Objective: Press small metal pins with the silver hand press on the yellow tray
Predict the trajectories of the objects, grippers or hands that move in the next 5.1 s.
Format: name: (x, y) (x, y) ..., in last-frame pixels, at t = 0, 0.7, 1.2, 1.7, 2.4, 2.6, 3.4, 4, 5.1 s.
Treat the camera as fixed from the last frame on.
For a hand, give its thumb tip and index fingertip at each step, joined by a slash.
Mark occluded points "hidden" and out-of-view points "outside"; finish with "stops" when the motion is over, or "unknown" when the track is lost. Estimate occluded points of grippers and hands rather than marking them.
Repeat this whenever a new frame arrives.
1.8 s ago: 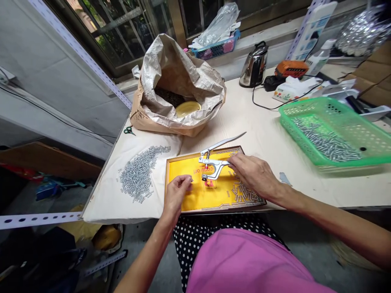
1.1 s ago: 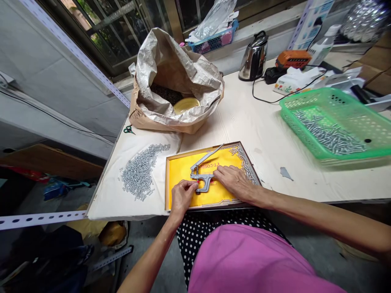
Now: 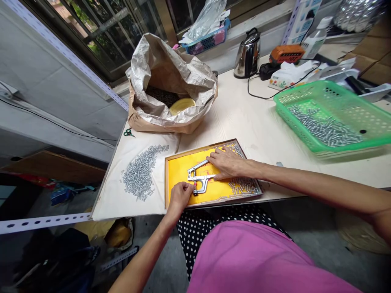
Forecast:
silver hand press pliers: (204, 178) (205, 172) (199, 178) (215, 165) (214, 170) (204, 173) (201, 174) stops
left hand: (194, 184)/(192, 191) (206, 175)/(204, 172) (182, 176)/(184, 176) (148, 176)/(151, 175) (164, 169)/(165, 170) (184, 180)/(186, 181) (194, 181)/(191, 185) (195, 182)/(192, 186) (199, 185)/(193, 187)
right hand: (213, 178)/(211, 163) (212, 170)/(211, 172) (208, 177)/(209, 173) (230, 167)/(235, 171) (228, 171)/(226, 176) (219, 171)/(217, 174) (213, 172)/(210, 175) (214, 173)/(212, 176) (202, 158)/(201, 160)

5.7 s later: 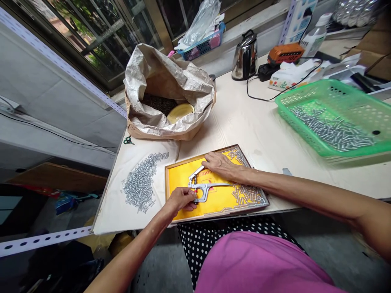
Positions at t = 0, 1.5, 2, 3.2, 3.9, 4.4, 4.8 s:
silver hand press pliers: (205, 186) (208, 178) (200, 185) (218, 180) (206, 183) stops
left hand: (203, 194)/(196, 197) (209, 180)/(208, 177) (169, 174)/(169, 168) (161, 170)/(162, 171) (198, 190)/(197, 193) (198, 192)/(196, 198) (199, 193)/(196, 199)
right hand: (207, 164)/(207, 167) (214, 177)/(213, 177) (210, 183)/(210, 182) (233, 179)/(233, 183) (216, 181)/(215, 184) stops

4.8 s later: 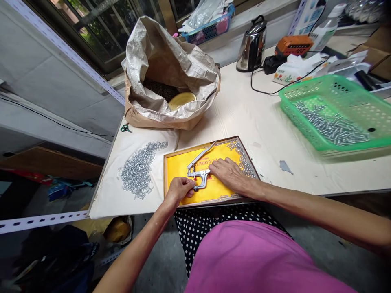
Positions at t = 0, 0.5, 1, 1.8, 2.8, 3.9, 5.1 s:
silver hand press pliers: (203, 173) (204, 175) (204, 175) (207, 170) (203, 168) (200, 182) (199, 184)
left hand: (197, 183)/(194, 188) (196, 184)/(194, 189) (197, 184)/(194, 189) (208, 172)/(205, 169) (182, 177)/(185, 174) (153, 161)/(155, 164) (190, 190)/(188, 193)
right hand: (213, 172)/(212, 174) (211, 173)/(211, 172) (213, 175)/(206, 156) (211, 168)/(213, 167) (222, 148)/(223, 150) (206, 159)/(210, 160) (202, 159)/(207, 161)

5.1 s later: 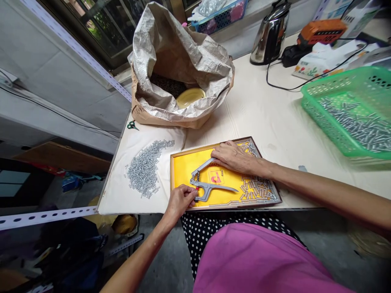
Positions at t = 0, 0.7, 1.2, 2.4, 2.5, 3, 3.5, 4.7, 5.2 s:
silver hand press pliers: (207, 186) (208, 193) (209, 193) (205, 192) (208, 191) (205, 178) (200, 181) (210, 177) (213, 177)
left hand: (198, 191)/(196, 194) (199, 197)/(194, 201) (197, 196)/(194, 203) (204, 198)/(201, 181) (210, 196)/(208, 174) (208, 181)/(204, 179) (185, 173)/(185, 166) (155, 183)/(159, 182) (184, 185)/(186, 183)
right hand: (212, 161)/(216, 162) (217, 198)/(211, 165) (224, 199)/(214, 170) (220, 193)/(210, 172) (219, 191)/(208, 170) (214, 175)/(212, 177) (210, 177)/(210, 178) (222, 176)/(223, 180) (224, 175)/(224, 179)

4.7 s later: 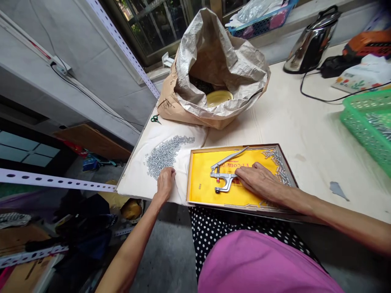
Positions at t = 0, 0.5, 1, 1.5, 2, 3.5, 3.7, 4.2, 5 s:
silver hand press pliers: (229, 177) (232, 177) (232, 177) (233, 177) (231, 180) (234, 176) (235, 176) (223, 171) (237, 163)
left hand: (173, 173)/(176, 173) (203, 179)/(204, 178) (230, 196)/(238, 193) (220, 182)/(218, 184) (220, 184)/(217, 190) (236, 185)/(234, 164) (235, 181)/(234, 174) (245, 190)/(245, 188) (199, 184)/(203, 185)
right hand: (242, 177)/(243, 182) (245, 177)/(243, 181) (239, 156)/(238, 161) (238, 179)/(242, 176) (242, 180)/(240, 183) (239, 183)/(239, 169) (241, 176)/(240, 175) (243, 168)/(241, 164) (266, 147)/(265, 148)

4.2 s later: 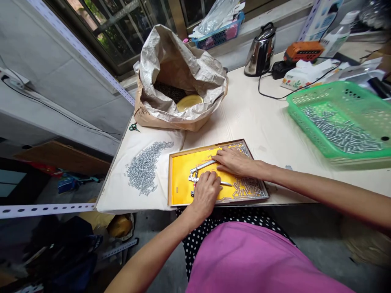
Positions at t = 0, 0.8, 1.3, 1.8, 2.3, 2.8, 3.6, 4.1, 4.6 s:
silver hand press pliers: (199, 171) (210, 162) (209, 171) (202, 183) (202, 183) (201, 184) (202, 187) stops
left hand: (220, 186)/(220, 184) (179, 187)/(183, 187) (164, 162)/(166, 161) (156, 160)/(157, 162) (184, 177)/(184, 176) (193, 188)/(190, 192) (195, 194)/(190, 200) stops
right hand: (217, 166)/(215, 163) (230, 144)/(231, 145) (229, 150)/(231, 151) (213, 163)/(215, 164) (211, 161)/(215, 164) (209, 160)/(214, 163) (206, 162)/(209, 164) (209, 172)/(208, 167) (213, 191)/(205, 168)

